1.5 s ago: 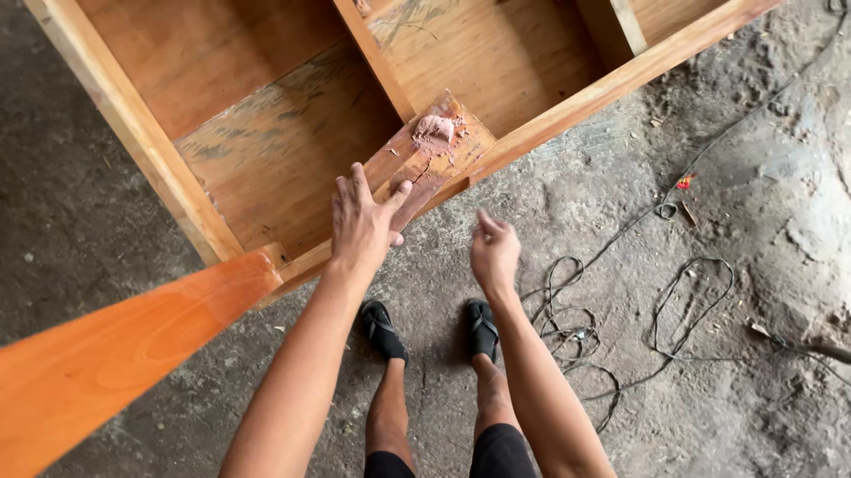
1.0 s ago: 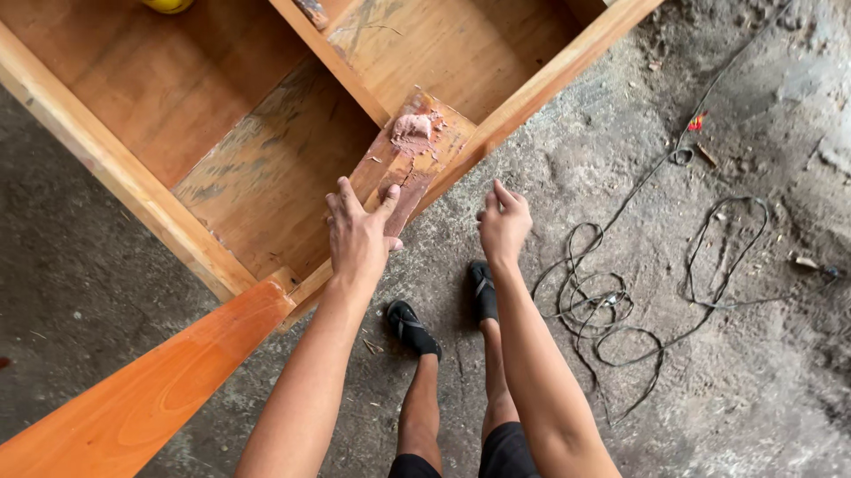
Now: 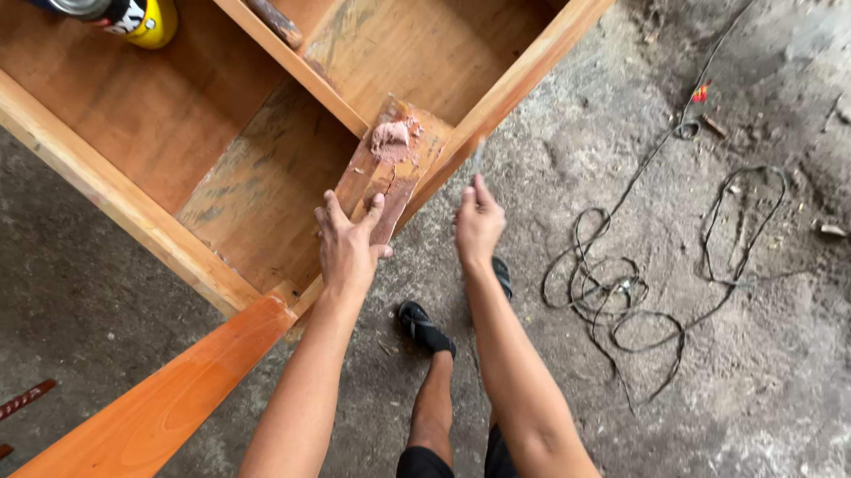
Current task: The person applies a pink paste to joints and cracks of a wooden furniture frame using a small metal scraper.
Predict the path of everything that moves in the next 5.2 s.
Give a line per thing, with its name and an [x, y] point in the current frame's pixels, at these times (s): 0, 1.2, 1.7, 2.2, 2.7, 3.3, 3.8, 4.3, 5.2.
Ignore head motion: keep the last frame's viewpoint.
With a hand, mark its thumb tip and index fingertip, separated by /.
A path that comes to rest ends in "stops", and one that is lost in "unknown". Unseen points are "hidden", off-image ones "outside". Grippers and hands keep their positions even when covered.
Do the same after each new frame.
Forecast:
small wooden board with pink paste: [384, 170] [395, 181] [402, 180] [408, 188] [409, 199] [410, 339] [377, 425] [387, 403] [380, 422]
small metal scraper: [479, 165] hidden hidden [488, 159] [504, 163] [535, 156] [420, 253] [314, 344] hidden
left hand: [389, 252]/[384, 196] [393, 260]/[369, 191] [402, 260]/[346, 200] [407, 268]/[348, 212] [408, 279]/[349, 225] [427, 408]/[360, 379] [399, 474]/[338, 454] stops
right hand: [468, 195]/[473, 180] [524, 170]/[515, 175] [511, 195]/[505, 179] [518, 170]/[508, 162] [547, 175]/[519, 166] [532, 182]/[536, 156] [353, 365]/[355, 337] [311, 382]/[314, 350] [367, 343]/[360, 319]

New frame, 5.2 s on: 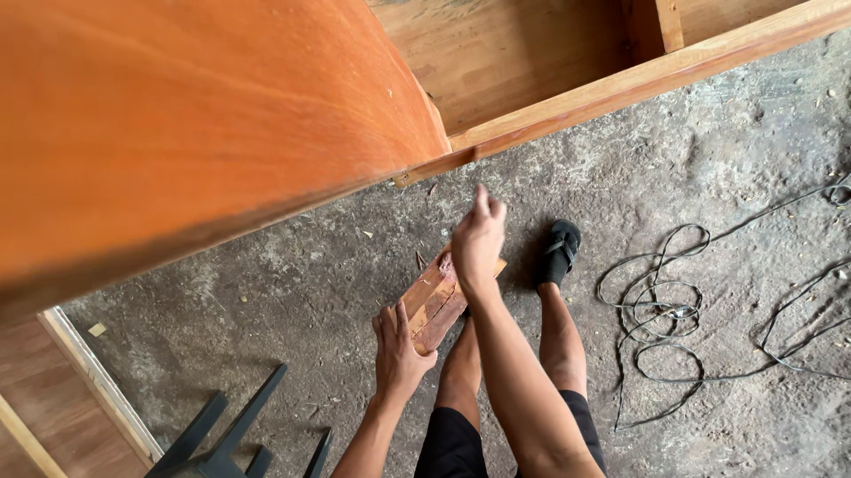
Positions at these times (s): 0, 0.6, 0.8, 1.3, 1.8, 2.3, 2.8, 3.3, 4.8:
small wooden board with pink paste: [440, 295] [433, 301] [433, 299] [579, 114] [579, 81] [553, 88] outside outside [583, 8]
small metal scraper: hidden hidden [418, 214] [692, 194] [654, 113] [596, 115] [547, 117] [560, 104] [663, 79]
left hand: [432, 350]/[398, 300] [428, 354]/[393, 303] [431, 353]/[394, 303] [528, 204]/[520, 119] [525, 163]/[535, 87] [501, 164]/[506, 78] [532, 92]/outside [539, 88]/outside [522, 94]/[545, 1]
right hand: [478, 211]/[481, 187] [455, 220]/[459, 193] [427, 235]/[420, 211] [696, 225]/[701, 207] [664, 144]/[662, 123] [654, 188]/[653, 156] [523, 134]/[539, 120] [534, 134]/[551, 121] [639, 110]/[653, 96]

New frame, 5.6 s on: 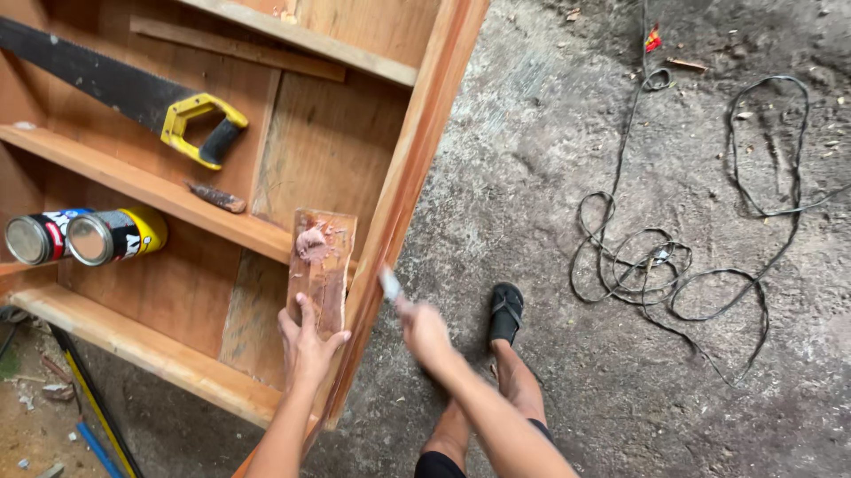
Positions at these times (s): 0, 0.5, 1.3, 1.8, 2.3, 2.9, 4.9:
small wooden board with pink paste: [319, 275] [328, 235] [341, 68] [355, 87] [345, 90] [367, 103] [383, 66]
small metal scraper: [395, 292] [554, 233] hidden hidden [434, 145] hidden hidden
left hand: [347, 335]/[298, 292] [367, 304]/[296, 266] [376, 129]/[305, 115] [374, 120]/[297, 104] [366, 137]/[299, 122] [383, 132]/[335, 123] [402, 121]/[321, 84]
right hand: [407, 311]/[399, 307] [546, 260]/[539, 259] [487, 121]/[473, 97] outside [437, 119]/[423, 121] [464, 107]/[461, 112] [455, 81]/[448, 80]

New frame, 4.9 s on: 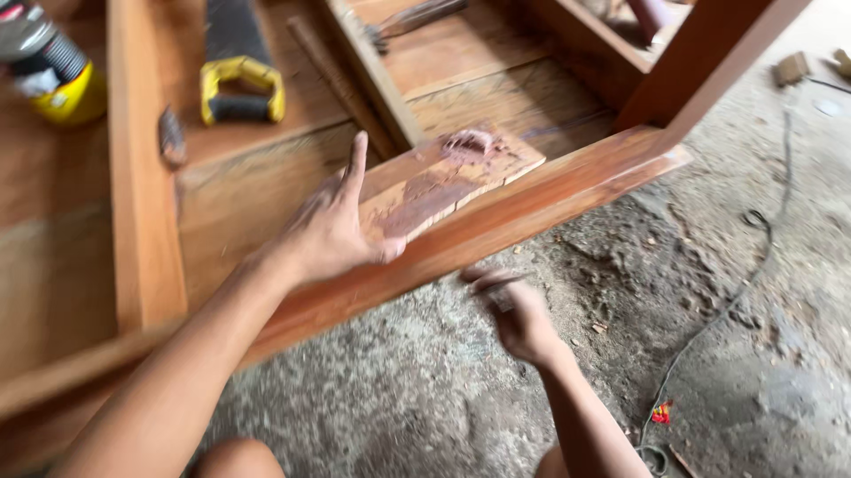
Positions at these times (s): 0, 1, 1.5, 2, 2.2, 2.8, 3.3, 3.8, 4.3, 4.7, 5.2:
small wooden board with pink paste: [439, 183] [490, 176] [482, 182] [491, 177] [495, 180] [500, 182] [512, 137] [512, 144] [508, 144] stops
small metal scraper: hidden [597, 409] [594, 213] [582, 203] [590, 180] [590, 171] [597, 247] [611, 222] [585, 233] [560, 239] [554, 236]
left hand: [400, 256]/[353, 129] [409, 251]/[410, 132] [402, 260]/[430, 154] [414, 250]/[441, 143] [414, 250]/[443, 145] [417, 250]/[447, 143] [441, 194]/[455, 91] [452, 196]/[458, 107] [447, 198]/[450, 107] stops
right hand: [492, 277]/[485, 269] [606, 468]/[623, 435] [601, 246]/[611, 227] [593, 228]/[594, 209] [614, 206]/[616, 187] [605, 196]/[597, 180] [596, 264]/[601, 269] [608, 237]/[618, 232] [578, 249]/[573, 245] [542, 257]/[550, 246] [540, 245]/[556, 240]

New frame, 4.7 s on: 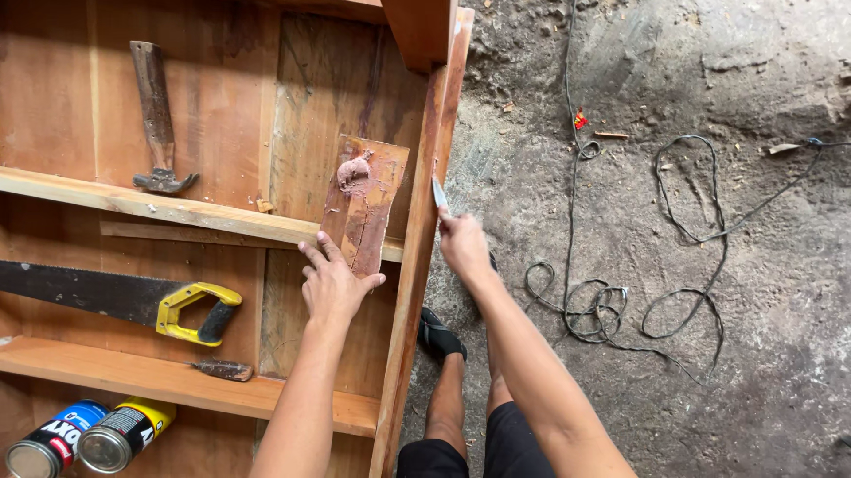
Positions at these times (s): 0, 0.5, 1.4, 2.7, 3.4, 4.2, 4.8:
small metal scraper: [440, 200] [438, 218] [433, 209] [441, 158] [439, 229] [445, 217] [449, 207]
right hand: [444, 225]/[440, 210] [439, 236]/[440, 216] [437, 228]/[434, 214] [446, 172]/[447, 159] [442, 254]/[440, 238] [459, 256]/[463, 244] [470, 220]/[463, 213]

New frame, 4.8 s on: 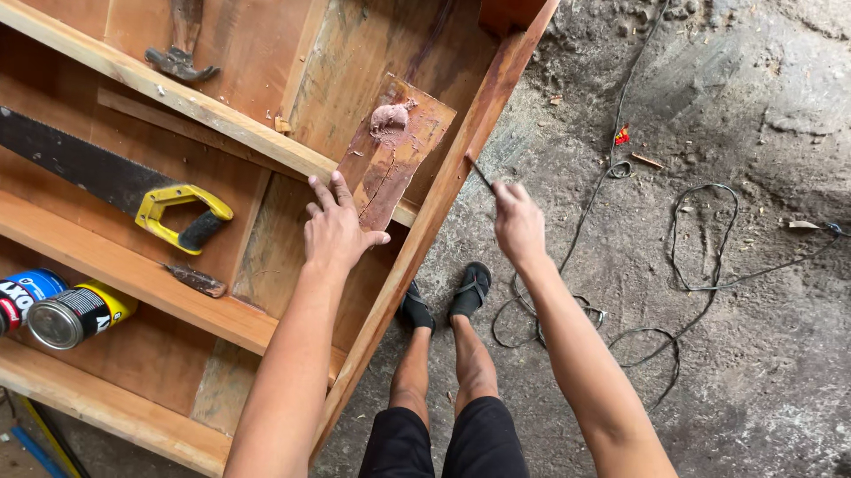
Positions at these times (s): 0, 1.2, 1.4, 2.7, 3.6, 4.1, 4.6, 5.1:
small metal scraper: [483, 178] [476, 199] [475, 193] [455, 210] [491, 186] [444, 227] [438, 244] [474, 160]
right hand: [501, 198]/[495, 188] [486, 225]/[483, 209] [479, 223]/[481, 204] [454, 238]/[454, 218] [487, 214]/[492, 195] [440, 254]/[435, 247] [433, 258]/[437, 241] [467, 177]/[467, 167]

